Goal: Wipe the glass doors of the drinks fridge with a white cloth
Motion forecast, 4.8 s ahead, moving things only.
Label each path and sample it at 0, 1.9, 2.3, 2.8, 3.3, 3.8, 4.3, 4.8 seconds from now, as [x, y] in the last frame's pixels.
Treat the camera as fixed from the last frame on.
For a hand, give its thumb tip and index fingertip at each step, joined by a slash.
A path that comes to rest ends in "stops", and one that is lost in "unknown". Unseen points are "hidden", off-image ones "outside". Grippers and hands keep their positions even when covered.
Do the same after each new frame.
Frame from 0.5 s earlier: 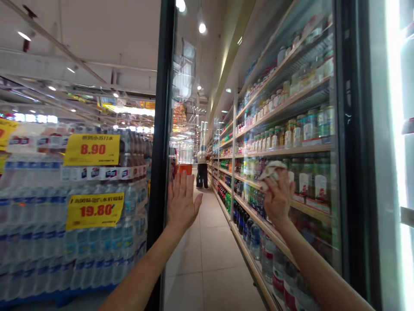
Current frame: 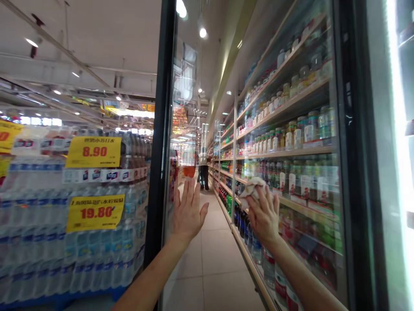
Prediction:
white cloth: [254, 188] [321, 191] [326, 202] [281, 207] [217, 209] [288, 153] [255, 156] [244, 181]
left hand: [205, 203]/[199, 183] [157, 209]/[132, 192] [223, 223]/[223, 205] [219, 232]/[220, 213] [192, 230]/[188, 212] [196, 204]/[191, 184] [202, 187]/[195, 168] [206, 192]/[201, 172]
right hand: [255, 206]/[251, 197] [300, 206]/[306, 193] [292, 217]/[298, 203] [271, 232]/[273, 216] [217, 226]/[214, 211] [267, 171]/[272, 159] [255, 174]/[256, 161] [250, 194]/[247, 181]

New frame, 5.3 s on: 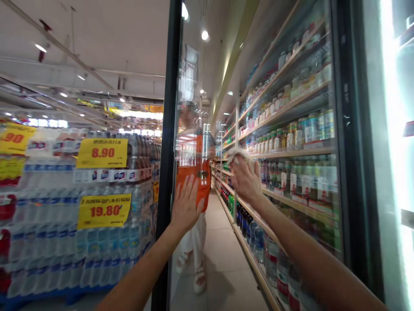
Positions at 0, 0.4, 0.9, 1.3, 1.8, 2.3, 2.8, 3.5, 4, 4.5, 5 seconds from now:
white cloth: [238, 157] [190, 211] [183, 256] [203, 249] [229, 254] [261, 240] [318, 210] [276, 193] [293, 164] [267, 161] [256, 164]
left hand: [201, 198]/[198, 179] [182, 210]/[178, 191] [171, 224]/[167, 205] [188, 234]/[188, 213] [204, 245]/[208, 227] [216, 247]/[219, 230] [232, 247]/[232, 229] [201, 222]/[199, 204] [199, 205]/[196, 186] [203, 191]/[199, 173] [202, 188]/[197, 170]
right hand: [230, 172]/[228, 160] [193, 217]/[186, 204] [190, 269]/[179, 254] [211, 262]/[202, 247] [237, 262]/[228, 251] [260, 255]/[253, 243] [297, 228]/[298, 216] [265, 207]/[264, 194] [266, 185]/[272, 171] [269, 178]/[268, 165] [253, 173]/[252, 160]

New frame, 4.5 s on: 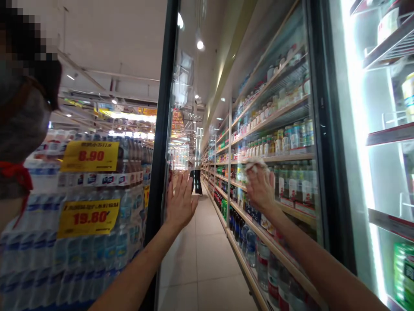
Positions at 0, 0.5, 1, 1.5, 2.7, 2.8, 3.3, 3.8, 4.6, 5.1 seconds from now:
white cloth: [255, 166] [245, 168] [219, 147] [172, 189] [236, 183] [224, 216] [233, 230] [300, 201] [317, 212] [261, 210]
left hand: [194, 194]/[191, 177] [194, 192]/[189, 174] [182, 196]/[178, 177] [163, 211]/[158, 192] [197, 231]/[198, 212] [199, 232]/[200, 213] [206, 231]/[206, 213] [213, 228]/[212, 210] stops
right hand: [257, 181]/[256, 170] [242, 177]/[242, 164] [207, 173]/[207, 159] [175, 214]/[170, 200] [228, 213]/[225, 200] [226, 232]/[220, 219] [235, 240]/[229, 228] [276, 218]/[279, 205] [285, 223]/[292, 209] [255, 229]/[255, 215]

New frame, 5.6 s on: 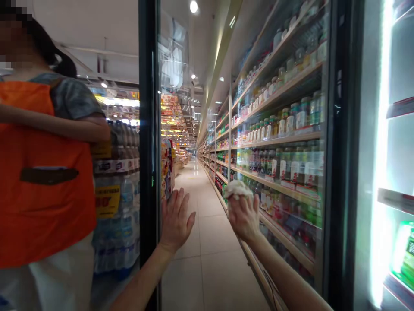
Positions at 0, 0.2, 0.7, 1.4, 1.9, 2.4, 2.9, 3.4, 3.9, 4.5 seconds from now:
white cloth: [237, 191] [258, 166] [235, 166] [259, 135] [194, 144] [165, 130] [231, 98] [322, 118] [269, 150] [307, 168]
left hand: [193, 211]/[189, 194] [189, 208]/[182, 191] [191, 189]/[185, 170] [189, 177]/[181, 157] [172, 162]/[160, 140] unknown
right hand: [235, 203]/[234, 190] [241, 189]/[243, 174] [243, 178]/[241, 165] [246, 157]/[250, 143] [202, 157]/[200, 142] [174, 145]/[168, 130] [224, 119]/[225, 105] [293, 128]/[302, 119] [268, 168]/[267, 155] [274, 187]/[278, 173]

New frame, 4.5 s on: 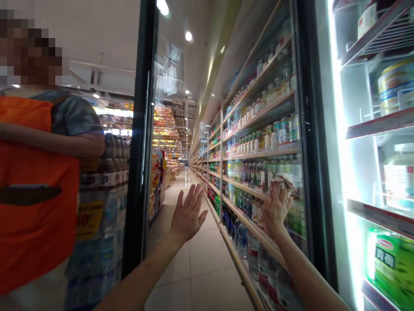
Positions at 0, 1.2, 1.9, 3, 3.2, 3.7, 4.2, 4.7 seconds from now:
white cloth: [284, 182] [246, 232] [216, 260] [275, 245] [266, 246] [279, 222] [189, 243] [198, 223]
left hand: [206, 211]/[204, 190] [207, 258]/[211, 239] [176, 277]/[172, 258] [201, 272]/[198, 253] [201, 273]/[199, 254] [188, 269]/[185, 251] unknown
right hand: [257, 200]/[261, 187] [243, 250]/[240, 235] [209, 283]/[209, 265] [255, 265]/[257, 248] [258, 262]/[258, 246] [254, 238]/[258, 225] [190, 265]/[184, 251] [198, 241]/[192, 229]

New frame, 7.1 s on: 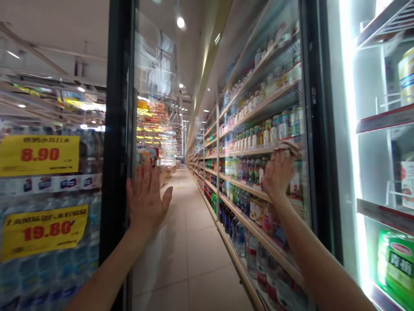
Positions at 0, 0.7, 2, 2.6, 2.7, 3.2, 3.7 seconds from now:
white cloth: [287, 149] [252, 130] [185, 133] [275, 119] [230, 140] [286, 136] [280, 147]
left hand: [169, 188]/[157, 168] [171, 161]/[158, 140] [155, 146]/[140, 122] [178, 157]/[167, 135] [179, 156]/[167, 135] [182, 168]/[173, 145] [194, 191]/[190, 168]
right hand: [261, 167]/[267, 154] [247, 145]/[248, 132] [193, 149]/[188, 134] [255, 142]/[260, 128] [239, 152]/[239, 137] [264, 154]/[269, 140] [259, 171]/[262, 157]

